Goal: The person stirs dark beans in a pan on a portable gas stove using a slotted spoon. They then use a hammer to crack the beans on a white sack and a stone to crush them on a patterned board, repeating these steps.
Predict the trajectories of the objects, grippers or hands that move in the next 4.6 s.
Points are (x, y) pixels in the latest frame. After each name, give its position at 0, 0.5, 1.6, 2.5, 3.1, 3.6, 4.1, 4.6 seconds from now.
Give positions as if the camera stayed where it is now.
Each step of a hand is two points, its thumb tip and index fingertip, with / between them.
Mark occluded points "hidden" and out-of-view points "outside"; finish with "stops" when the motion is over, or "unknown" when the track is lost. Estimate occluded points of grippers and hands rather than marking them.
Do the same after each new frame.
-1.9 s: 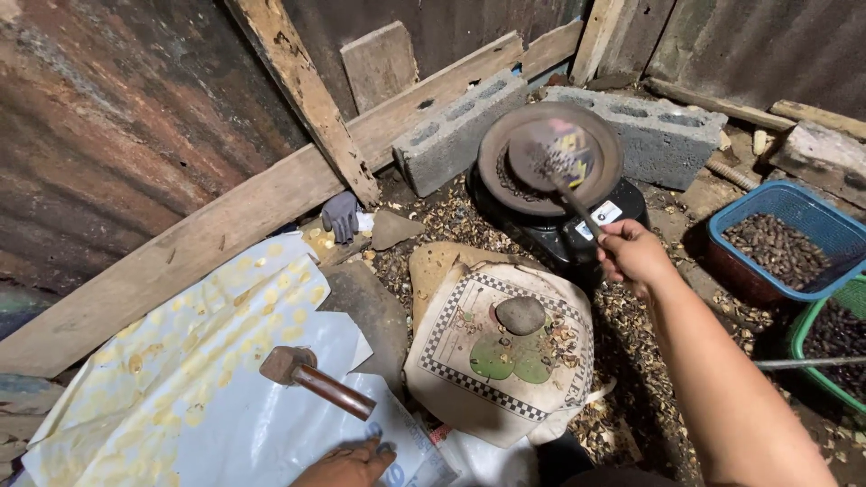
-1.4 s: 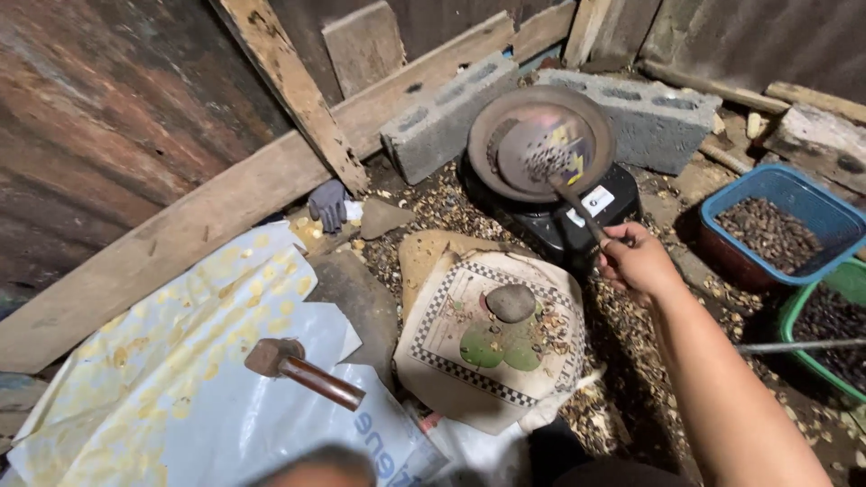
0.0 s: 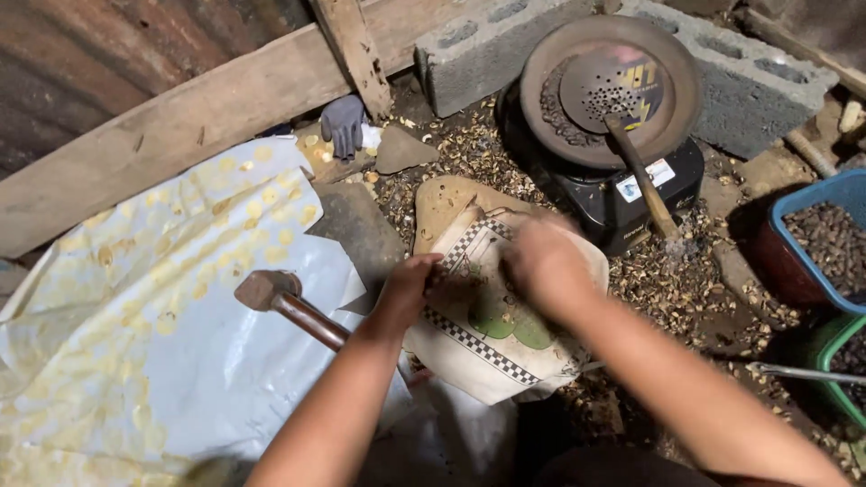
round grey stone: (516, 271) (526, 275) (526, 294) (501, 295) (498, 275) (492, 279) (480, 274) (468, 276)
left hand: (432, 262)/(443, 258) (498, 301)/(509, 293) (488, 294)/(488, 282) (478, 297)/(477, 287) (464, 295)/(461, 285) (469, 293)/(463, 276) (457, 291)/(449, 276) (456, 308)/(436, 270)
right hand: (521, 247)/(531, 231) (534, 301)/(516, 263) (519, 300)/(531, 272) (499, 306)/(504, 274) (489, 284)/(501, 257) (487, 296)/(492, 265) (476, 288)/(486, 263) (462, 290)/(468, 258)

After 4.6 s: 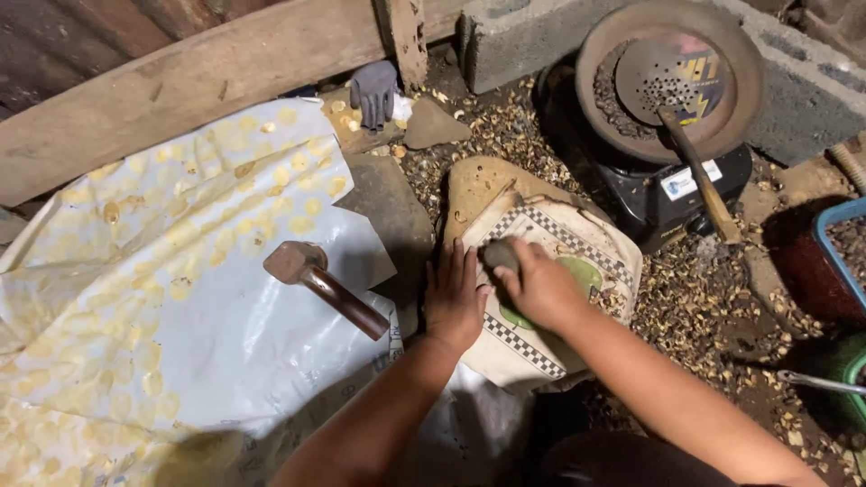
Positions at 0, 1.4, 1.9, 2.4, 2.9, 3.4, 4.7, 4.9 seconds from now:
round grey stone: (501, 257) (550, 222) (562, 217) (577, 245) (527, 241) (533, 203) (525, 213) (525, 213)
handful of roasted beans: hidden (518, 280) (518, 280) (518, 280) (518, 280) (518, 280) (498, 286) (494, 287)
left hand: (484, 289)/(468, 248) (424, 146)/(423, 139) (461, 185)/(464, 187) (499, 242)/(499, 233) (482, 241)/(492, 228) (479, 231)/(487, 222) (492, 281)/(493, 277) (483, 273)/(492, 272)
right hand: (497, 272)/(505, 238) (602, 260)/(600, 239) (559, 227)/(556, 198) (574, 238)/(578, 230) (520, 244)/(534, 222) (528, 220)/(533, 189) (524, 290)/(517, 281) (509, 297)/(510, 277)

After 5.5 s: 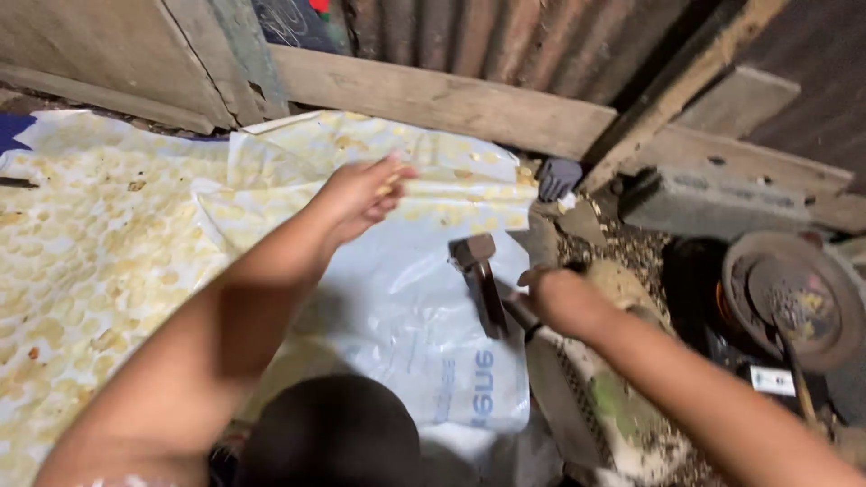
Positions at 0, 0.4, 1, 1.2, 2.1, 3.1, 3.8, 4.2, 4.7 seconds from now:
short-handled metal hammer: (480, 276) (486, 272) (472, 234) (474, 226) (451, 238) (436, 256) (438, 225) (460, 194) (428, 212)
left hand: (402, 169)/(417, 183) (408, 241)/(411, 235) (435, 235)/(435, 227) (424, 240)/(427, 230) (406, 239)/(406, 228) (390, 241)/(391, 236) (359, 238)/(367, 227) (412, 228)/(413, 206) (378, 233)/(380, 218)
right hand: (520, 300)/(528, 288) (475, 278)/(494, 281) (465, 244)/(483, 245) (467, 235)/(486, 234) (445, 248)/(466, 246) (427, 262)/(451, 258) (427, 239)/(450, 235) (441, 211)/(462, 208) (424, 224)/(444, 219)

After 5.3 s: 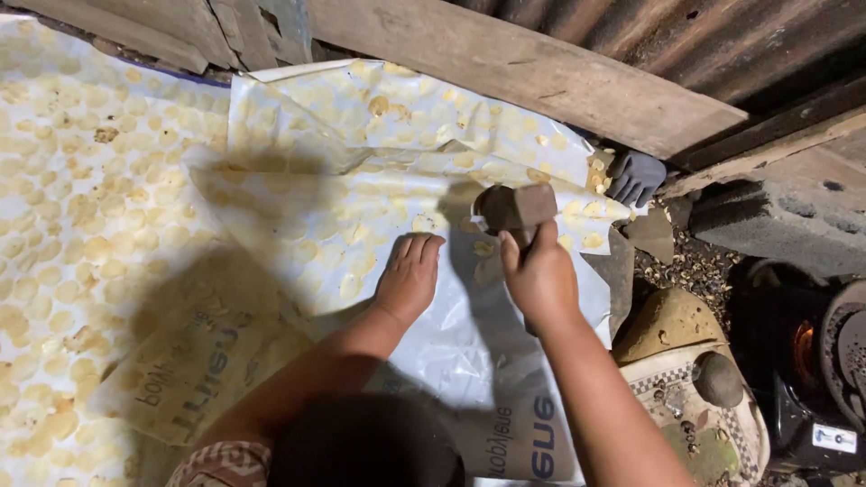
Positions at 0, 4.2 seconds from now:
slotted metal spoon with wooden handle: (855, 357) outside
short-handled metal hammer: (521, 225) (528, 288)
right hand: (500, 242)/(532, 241) outside

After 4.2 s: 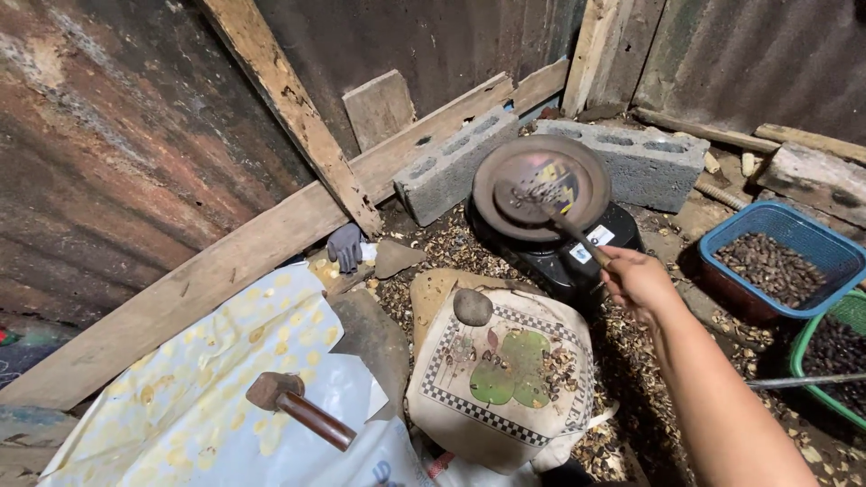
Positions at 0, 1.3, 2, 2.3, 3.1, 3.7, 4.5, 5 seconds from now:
slotted metal spoon with wooden handle: (544, 202) (549, 207) (540, 213) (507, 220) (535, 213) (549, 200) (544, 208) (544, 208)
round grey stone: (472, 307) (472, 307) (472, 307) (472, 307) (472, 307) (472, 307) (505, 321) (505, 372)
handful of roasted beans: hidden hidden (528, 207) (461, 283) (492, 360) (481, 352) (485, 363) (482, 363)
right hand: (604, 262)/(591, 251) (602, 270)/(605, 262) (614, 281)/(614, 270) (613, 292)/(613, 270) (589, 253)/(589, 250) (568, 276)/(568, 273) (506, 309)/(501, 304) (498, 383)/(496, 356)

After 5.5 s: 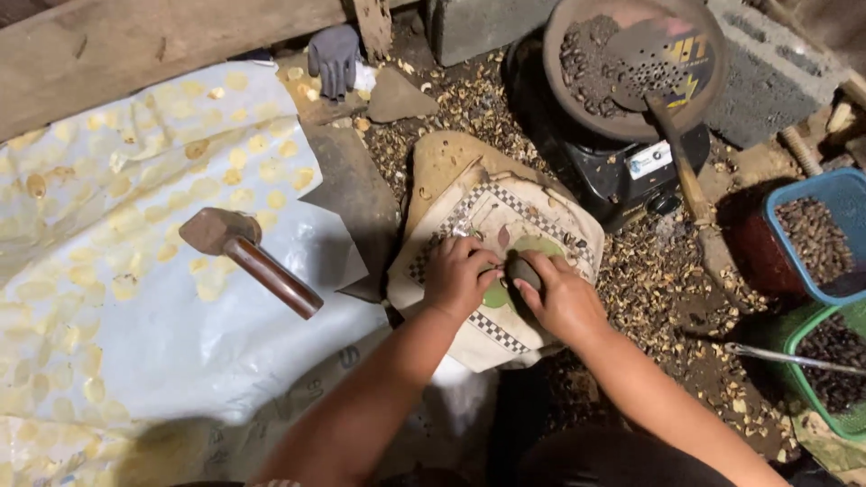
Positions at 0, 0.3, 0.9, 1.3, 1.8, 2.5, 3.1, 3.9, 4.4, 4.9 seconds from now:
round grey stone: (525, 273) (516, 270) (516, 282) (518, 274) (502, 249) (495, 244) (493, 257) (481, 249) (482, 243) (476, 227)
handful of roasted beans: (490, 268) (492, 264) (495, 258) (481, 257) (464, 255) (456, 256) (451, 260) (443, 265) (441, 251) (439, 238)
left hand: (497, 276)/(493, 264) (473, 281)/(476, 263) (493, 263)/(489, 258) (476, 276)/(473, 254) (465, 266)/(464, 254) (457, 268)/(459, 254) (452, 270)/(456, 252) (441, 272)/(445, 259) (458, 264)/(449, 252) (431, 261)/(433, 250)
right hand: (519, 288)/(527, 255) (505, 285)/(512, 254) (514, 289)/(526, 259) (505, 287)/(509, 259) (493, 258)/(507, 231) (486, 255)/(495, 222) (484, 272)/(493, 239) (471, 265)/(477, 232) (476, 264)/(483, 233) (467, 237)/(480, 210)

